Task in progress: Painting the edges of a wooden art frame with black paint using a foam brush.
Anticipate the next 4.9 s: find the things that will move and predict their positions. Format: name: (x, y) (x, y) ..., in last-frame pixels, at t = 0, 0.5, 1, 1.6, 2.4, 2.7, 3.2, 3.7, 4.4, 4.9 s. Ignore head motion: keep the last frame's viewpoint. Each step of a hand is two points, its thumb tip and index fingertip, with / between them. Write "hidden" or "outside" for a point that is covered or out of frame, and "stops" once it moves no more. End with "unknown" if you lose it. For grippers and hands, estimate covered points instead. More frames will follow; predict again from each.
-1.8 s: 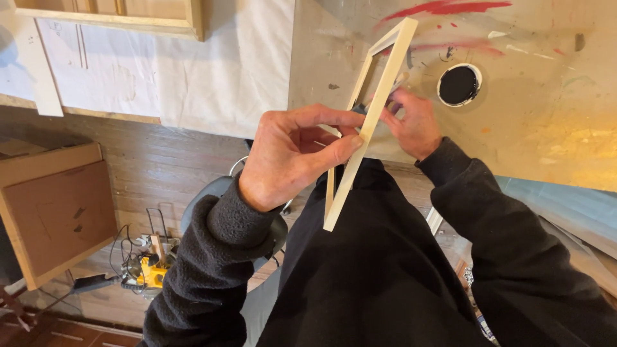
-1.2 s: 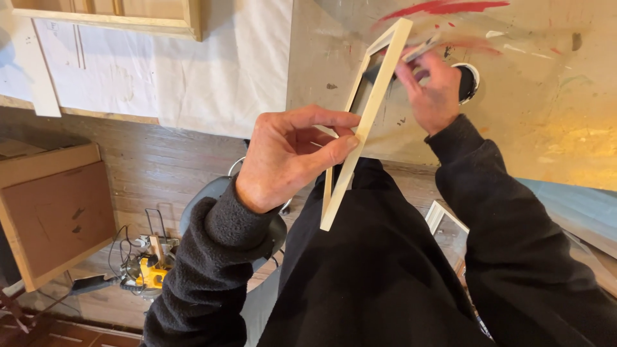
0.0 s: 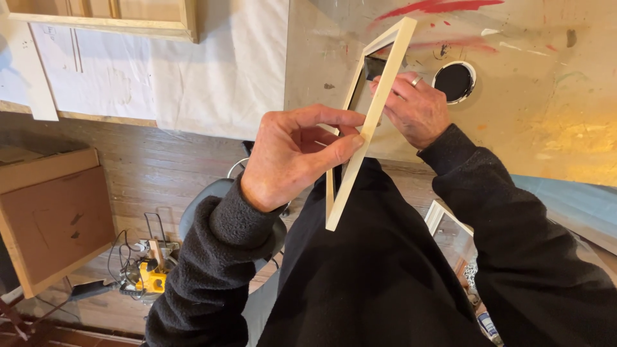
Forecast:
thin wooden art frame: (367, 120) (365, 120) (364, 121) (363, 124) (362, 121) (362, 126) (364, 131) (358, 139) (376, 124) (375, 119)
foam brush with wooden handle: (388, 81) (377, 91) (378, 92) (370, 102) (371, 142) (414, 94) (473, 43) (455, 38) (504, 98) (484, 83)
left hand: (354, 145)/(361, 123) (353, 144)/(359, 122) (351, 144)/(358, 121) (352, 147)/(355, 126) (348, 143)/(353, 120) (349, 146)/(353, 125) (356, 150)/(362, 130) (321, 216)/(324, 204) (340, 211)/(341, 204) (344, 207)/(345, 200)
right hand: (380, 102)/(372, 85) (379, 109)/(369, 91) (380, 113)/(370, 94) (380, 118)/(374, 105) (359, 152)/(362, 142) (400, 99)/(398, 94) (418, 58)/outside (390, 58)/(446, 4) (503, 96)/(509, 95) (482, 81)/(490, 80)

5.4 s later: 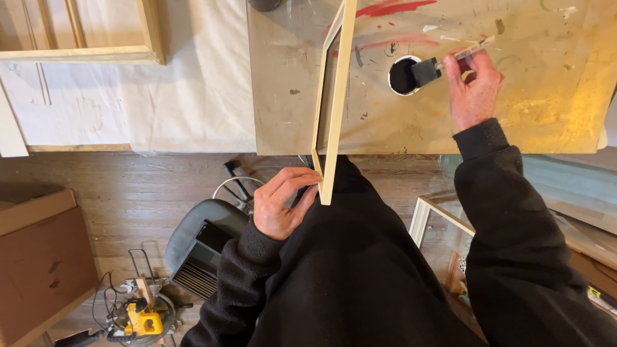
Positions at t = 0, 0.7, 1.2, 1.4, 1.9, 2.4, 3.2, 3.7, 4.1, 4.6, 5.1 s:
foam brush with wooden handle: (449, 60) (463, 76) (487, 91) (422, 139) (372, 157) (367, 160) (385, 59) outside (418, 31) (376, 150) (369, 178)
right hand: (450, 59)/(453, 59) (460, 74)/(467, 71) (482, 89)/(478, 81) (409, 147)/(402, 138) (362, 170)/(363, 155) (353, 177)/(356, 158) (370, 81)/(375, 71) outside (417, 24)/(419, 34) (365, 167)/(364, 155) (360, 190)/(359, 172)

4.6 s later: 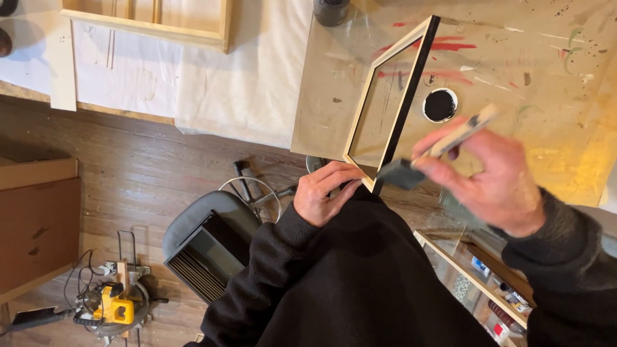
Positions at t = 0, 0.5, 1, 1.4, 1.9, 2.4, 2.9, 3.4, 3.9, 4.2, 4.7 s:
thin wooden art frame: (388, 108) (387, 108) (388, 107) (388, 107) (387, 110) (397, 105) (399, 122) (397, 109) (398, 102) (393, 105) (397, 100)
foam brush with wooden handle: (434, 151) (427, 173) (431, 174) (447, 132) (483, 13) (538, 5) (540, 107) (467, 81) (463, 70) (461, 72) (466, 200)
left hand: (358, 183)/(360, 174) (358, 185)/(360, 175) (358, 183)/(359, 173) (357, 184)/(359, 173) (359, 185)/(360, 175) (365, 182)/(368, 171) (403, 94)/(407, 82) (409, 72)/(408, 65) (362, 188)/(369, 174) (369, 194)/(372, 185) (367, 190)/(370, 181)
right hand: (421, 166)/(422, 154) (416, 183)/(419, 166) (419, 185)/(424, 171) (431, 145)/(437, 133) (508, 16)/(503, 14) outside (495, 132)/(540, 110) (399, 122)/(466, 77) (398, 115)/(461, 68) (399, 112)/(461, 65) (447, 192)/(460, 184)

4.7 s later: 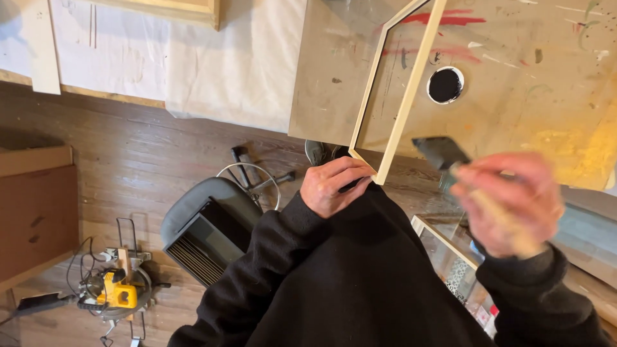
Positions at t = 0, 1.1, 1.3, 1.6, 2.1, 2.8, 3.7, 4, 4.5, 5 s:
foam brush with wooden handle: (470, 191) (417, 232) (406, 224) (409, 222) (411, 236) (405, 236) (447, 192) (426, 171) (448, 125) (491, 97)
right hand: (451, 183)/(465, 174) (410, 229)/(410, 217) (400, 230)/(400, 216) (402, 226)/(402, 215) (404, 234)/(400, 221) (405, 236)/(399, 223) (430, 201)/(437, 190) (414, 178)/(418, 167) (435, 136)/(438, 125) (474, 106)/(480, 99)

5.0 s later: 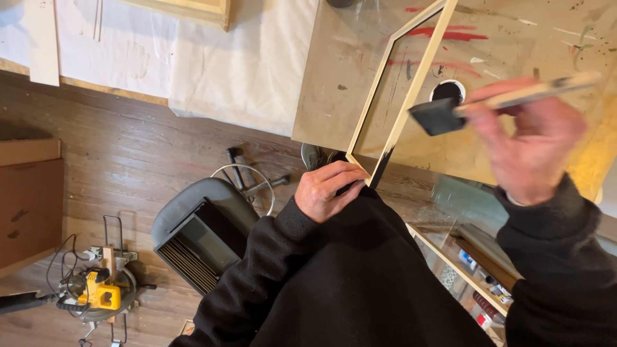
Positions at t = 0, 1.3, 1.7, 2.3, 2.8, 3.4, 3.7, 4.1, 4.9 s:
foam brush with wooden handle: (492, 103) (464, 115) (435, 129) (485, 15) outside outside outside outside (477, 16)
right hand: (476, 110)/(480, 105) (449, 121)/(450, 117) (426, 135)/(428, 128) (487, 12)/(487, 16) outside outside outside outside (465, 26)/(476, 14)

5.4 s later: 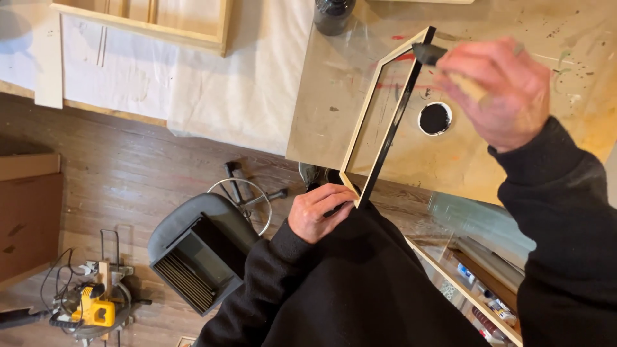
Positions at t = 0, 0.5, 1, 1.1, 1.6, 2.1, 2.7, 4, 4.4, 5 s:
foam brush with wooden handle: (450, 73) (443, 107) (435, 125) (422, 158) (411, 193) (399, 206) (382, 267) hidden (582, 47) (405, 165)
right hand: (437, 79)/(447, 68) (432, 115)/(438, 105) (427, 136)/(431, 122) (418, 161)/(421, 147) (405, 200)/(404, 184) (393, 213)/(393, 199) (378, 267)/(377, 249) unknown

